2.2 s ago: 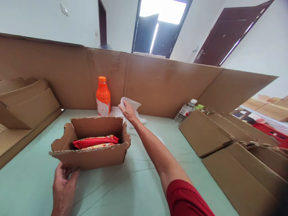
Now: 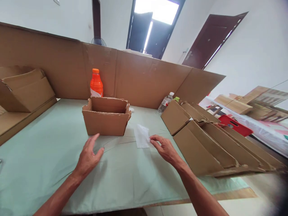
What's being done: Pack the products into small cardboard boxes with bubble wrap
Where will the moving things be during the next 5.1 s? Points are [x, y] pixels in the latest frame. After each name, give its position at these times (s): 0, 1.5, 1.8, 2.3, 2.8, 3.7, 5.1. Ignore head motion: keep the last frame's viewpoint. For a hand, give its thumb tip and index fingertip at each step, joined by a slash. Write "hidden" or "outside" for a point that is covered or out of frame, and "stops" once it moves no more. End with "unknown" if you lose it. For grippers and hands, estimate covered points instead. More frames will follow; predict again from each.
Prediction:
narrow bubble wrap strip: [142, 136] [131, 156] [129, 151] [131, 152] [130, 155] [127, 169] [123, 104]
left hand: [102, 145]/[99, 133] [121, 163]/[125, 163] [118, 173]/[117, 157] [119, 169]/[127, 160] [122, 170]/[126, 159] [116, 170]/[119, 159] [91, 127]/[95, 117]
right hand: [151, 140]/[147, 141] [141, 186]/[139, 162] [138, 157]/[138, 144] [135, 171]/[131, 168] [135, 176]/[130, 171] [133, 181]/[131, 169] [129, 105]/[128, 107]

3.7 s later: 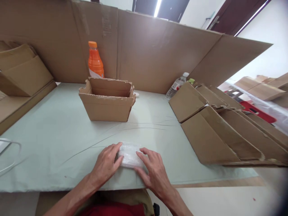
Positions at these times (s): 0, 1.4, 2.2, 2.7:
small cardboard box with red snack packets: [108, 101] [111, 100] [113, 101] [137, 115]
narrow bubble wrap strip: [131, 155] [125, 84] [109, 93] [109, 93]
left hand: [120, 156]/[123, 145] [90, 113]/[93, 102] [91, 111]/[80, 99] [113, 138]/[105, 120]
right hand: [137, 166]/[135, 155] [132, 86]/[131, 88] [132, 111]/[133, 104] [149, 121]/[151, 117]

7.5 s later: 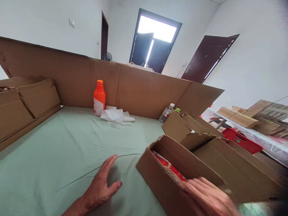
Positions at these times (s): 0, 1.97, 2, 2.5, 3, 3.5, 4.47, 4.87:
small cardboard box with red and beige packets: [178, 177] [123, 139] [121, 137] [109, 134] [111, 135] [110, 134] [106, 134] [106, 134]
wide bubble wrap sheet: [116, 115] [116, 115] [116, 115] [116, 115] [116, 115] [127, 105] [146, 150] [140, 175]
left hand: [116, 180]/[116, 157] [102, 150]/[101, 142] [101, 148]/[99, 141] [94, 145]/[91, 139] [93, 147]/[90, 140] [93, 146]/[89, 140] [95, 166]/[88, 152] [137, 171]/[128, 157]
right hand: [183, 192]/[177, 194] [141, 145]/[134, 139] [141, 145]/[134, 139] [129, 138]/[124, 136] [124, 122]/[123, 116] [129, 113]/[129, 107] [149, 150]/[145, 149] [141, 171]/[134, 170]

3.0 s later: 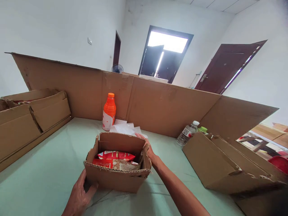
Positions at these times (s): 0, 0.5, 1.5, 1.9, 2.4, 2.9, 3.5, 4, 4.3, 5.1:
small cardboard box with red and beige packets: [118, 164] [118, 163] [114, 171] stops
wide bubble wrap sheet: [127, 130] [139, 123] [171, 205] outside outside outside outside outside outside outside
left hand: [96, 179]/[93, 166] [95, 178]/[92, 166] outside/[87, 194] outside/[140, 202] outside/[128, 199] outside outside outside outside outside
right hand: [135, 144]/[133, 135] [141, 133]/[141, 125] [174, 200]/[166, 194] outside outside outside outside outside outside outside

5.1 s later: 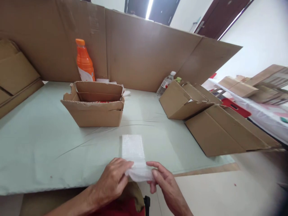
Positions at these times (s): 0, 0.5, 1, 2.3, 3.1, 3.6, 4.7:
small cardboard box with red and beige packets: [95, 106] [95, 106] [95, 106] [100, 103] [99, 103] [98, 103] [49, 85]
wide bubble wrap sheet: [135, 157] [132, 148] [133, 151] [135, 88] [95, 107] [99, 103] hidden
left hand: [125, 173]/[135, 164] [123, 161]/[125, 144] [123, 147]/[128, 141] [76, 112]/[75, 97] [78, 116]/[77, 105] [67, 119]/[56, 107] [48, 102]/[36, 97]
right hand: [154, 169]/[147, 165] [137, 164]/[129, 158] [137, 149]/[135, 142] [139, 93]/[136, 89] [102, 105]/[105, 108] [135, 100]/[133, 100] [60, 105]/[62, 88]

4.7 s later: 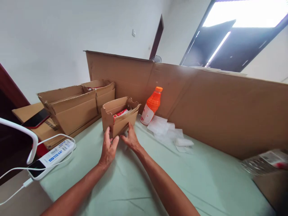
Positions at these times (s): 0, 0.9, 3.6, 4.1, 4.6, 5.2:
small cardboard box with red and beige packets: [119, 116] [111, 107] stops
small cardboard box with white carton: [272, 192] [272, 192] [180, 187] [178, 185] [176, 183] [167, 175]
bubble wrap strip: [160, 129] [160, 129] [160, 129] [161, 132] [214, 118] outside
left hand: [117, 135]/[110, 126] [112, 124]/[107, 117] [149, 190]/[140, 163] unknown
right hand: [118, 135]/[126, 120] [112, 134]/[115, 128] [181, 147]/[176, 143] [158, 130]/[155, 131] [252, 109]/[241, 109] outside

